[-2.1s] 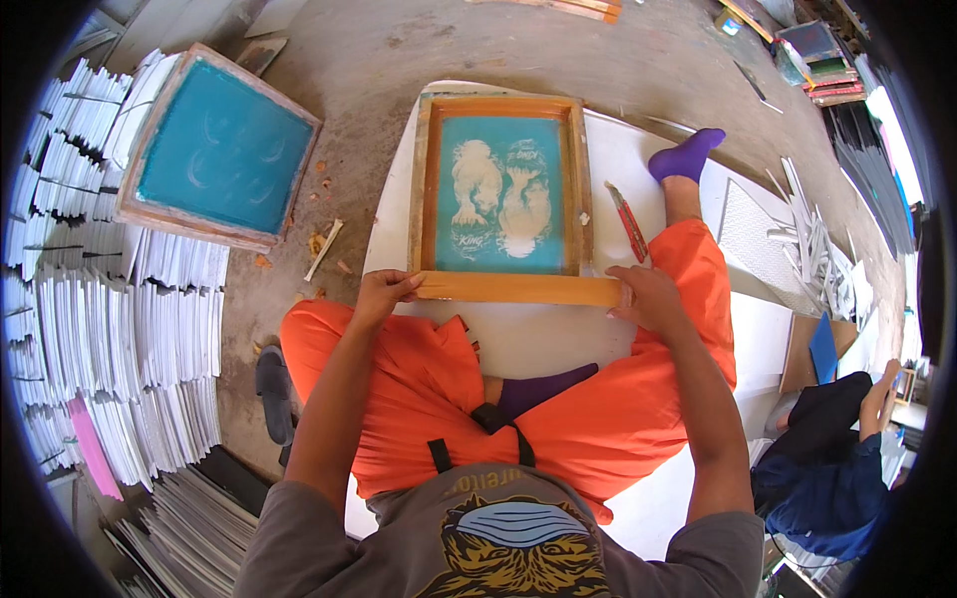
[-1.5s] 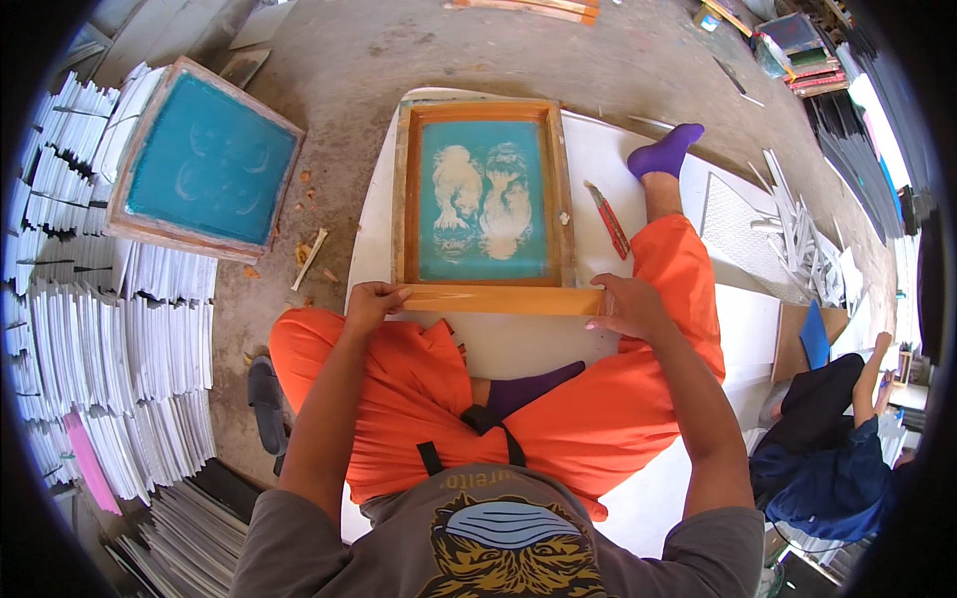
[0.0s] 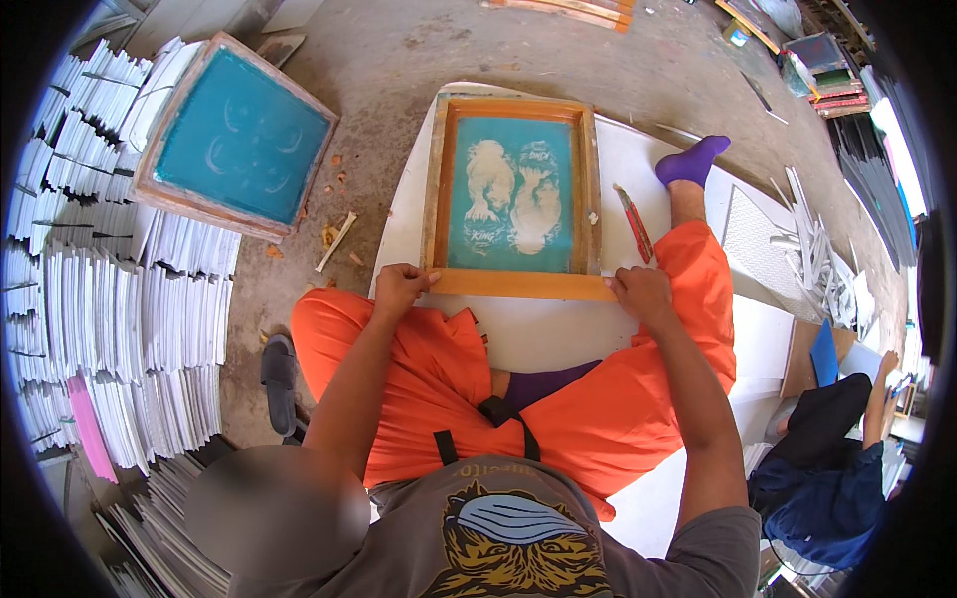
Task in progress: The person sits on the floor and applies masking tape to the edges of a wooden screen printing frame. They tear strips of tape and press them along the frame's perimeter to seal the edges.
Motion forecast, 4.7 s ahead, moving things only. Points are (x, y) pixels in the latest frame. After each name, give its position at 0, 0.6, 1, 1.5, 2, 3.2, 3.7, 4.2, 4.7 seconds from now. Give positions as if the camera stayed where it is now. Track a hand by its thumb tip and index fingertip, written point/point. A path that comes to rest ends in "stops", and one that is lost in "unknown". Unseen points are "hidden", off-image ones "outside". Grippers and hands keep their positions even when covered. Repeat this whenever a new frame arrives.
red utility knife: (634, 224) (634, 224) (634, 224) (634, 224) (633, 216) (625, 223) (608, 279) (600, 299) (598, 297)
right hand: (609, 280)/(623, 284) (605, 282)/(622, 283) (600, 286)/(618, 285) (594, 292)/(620, 272) (618, 229)/(635, 223) (627, 230)/(638, 219) (615, 287)/(614, 262) (603, 306)/(603, 285) (602, 307)/(600, 283)

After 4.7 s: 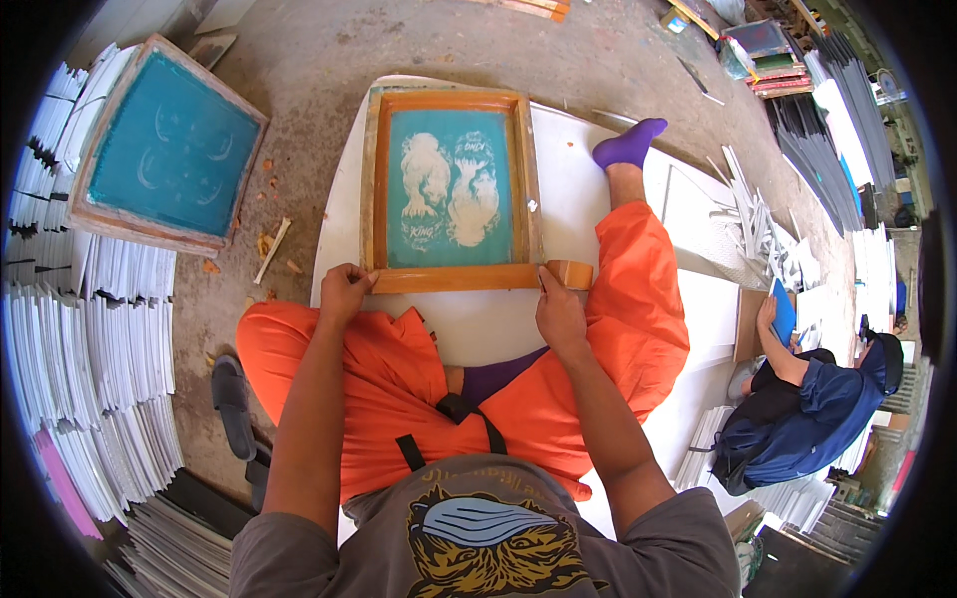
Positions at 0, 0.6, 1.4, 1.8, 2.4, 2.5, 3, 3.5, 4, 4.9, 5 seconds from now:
brown tape roll: (570, 274) (570, 274) (562, 274) (575, 278) (576, 279) (575, 278) (580, 176) (572, 173) stops
red utility knife: (543, 284) (541, 282) (577, 269) (590, 273) (595, 269) (594, 264) (582, 185) (594, 209) (587, 227) stops
strip of brown tape: (456, 278) (454, 278) (457, 275) (455, 275) (360, 227) (340, 247) (400, 241) (444, 198) (426, 193) (383, 228) (376, 225)
left hand: (374, 274)/(364, 280) (374, 273)/(365, 278) (372, 268)/(363, 273) (364, 268)/(357, 274) (312, 268)/(309, 269) (316, 267)/(311, 268) (395, 231)/(381, 222) (443, 176)/(428, 176) (404, 146)/(402, 158) (302, 162)/(295, 178) (263, 167)/(261, 180)
right hand: (547, 293)/(543, 270) (549, 299)/(542, 271) (566, 276)/(582, 259) (572, 284)/(588, 288) (574, 283)/(588, 289) (575, 278)/(591, 285) (567, 192)/(583, 185) (566, 208)/(594, 204) (475, 210)/(412, 162) (428, 245)/(416, 225) (435, 238)/(421, 225)

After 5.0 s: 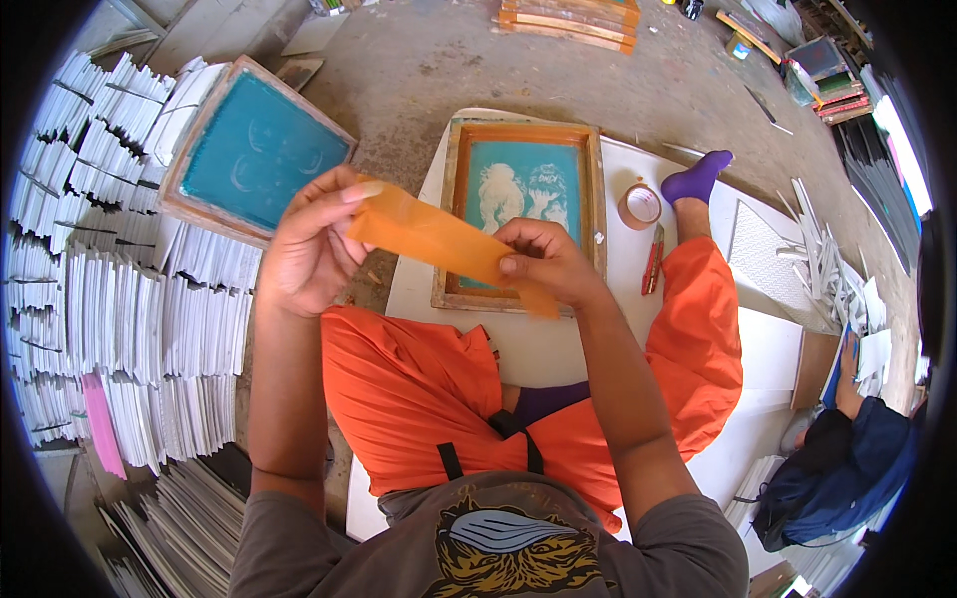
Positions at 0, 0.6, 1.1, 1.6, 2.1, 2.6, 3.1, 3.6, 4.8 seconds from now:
strip of brown tape: (444, 241) (268, 255) (274, 256) (301, 255) (317, 252) (344, 240) (360, 246) (337, 254) (512, 256)
left hand: (350, 184)/(347, 194) (206, 235)/(210, 227) (238, 234)/(242, 235) (267, 229)/(268, 234) (284, 228)/(285, 230) (313, 215)/(314, 216) (333, 216)/(331, 225) (273, 204)/(274, 208) (416, 239)/(410, 240)
right hand: (499, 259)/(489, 246) (432, 290)/(464, 274) (441, 286)/(466, 267) (438, 287)/(462, 271) (433, 297)/(456, 284) (431, 309)/(450, 295) (401, 279)/(406, 243) (398, 287)/(396, 277) (618, 269)/(617, 268)

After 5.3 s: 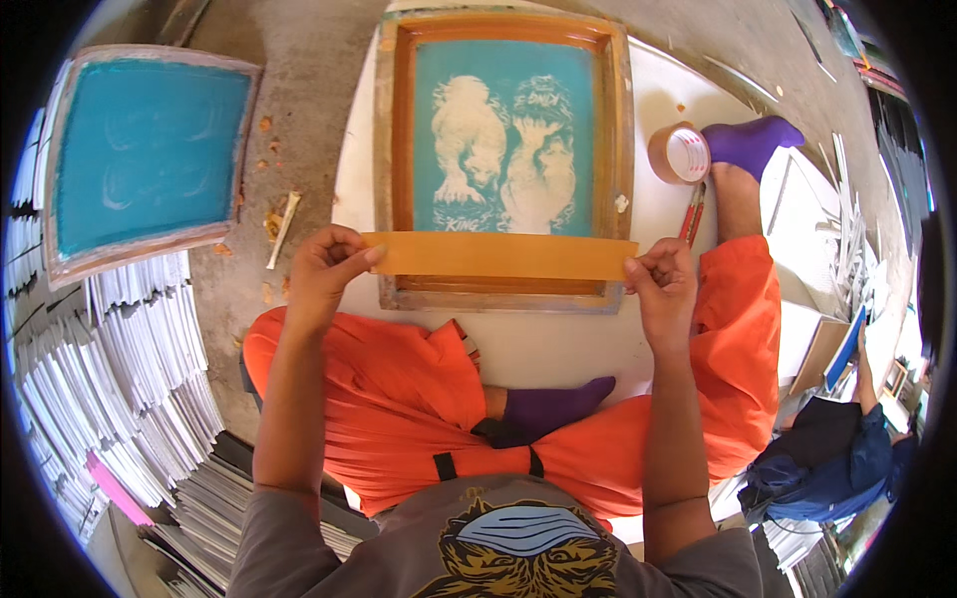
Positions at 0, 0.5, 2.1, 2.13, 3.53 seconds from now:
strip of brown tape: (501, 256) (497, 261) (500, 281) (500, 281) (499, 294)
left hand: (374, 251)/(362, 245) (380, 258)/(362, 246) (376, 299)/(401, 280) (376, 300)/(402, 280) (382, 301)/(404, 289)
right hand: (629, 263)/(638, 258) (617, 267)/(614, 257) (610, 292)/(594, 280) (610, 292)/(594, 280) (605, 297)/(591, 293)

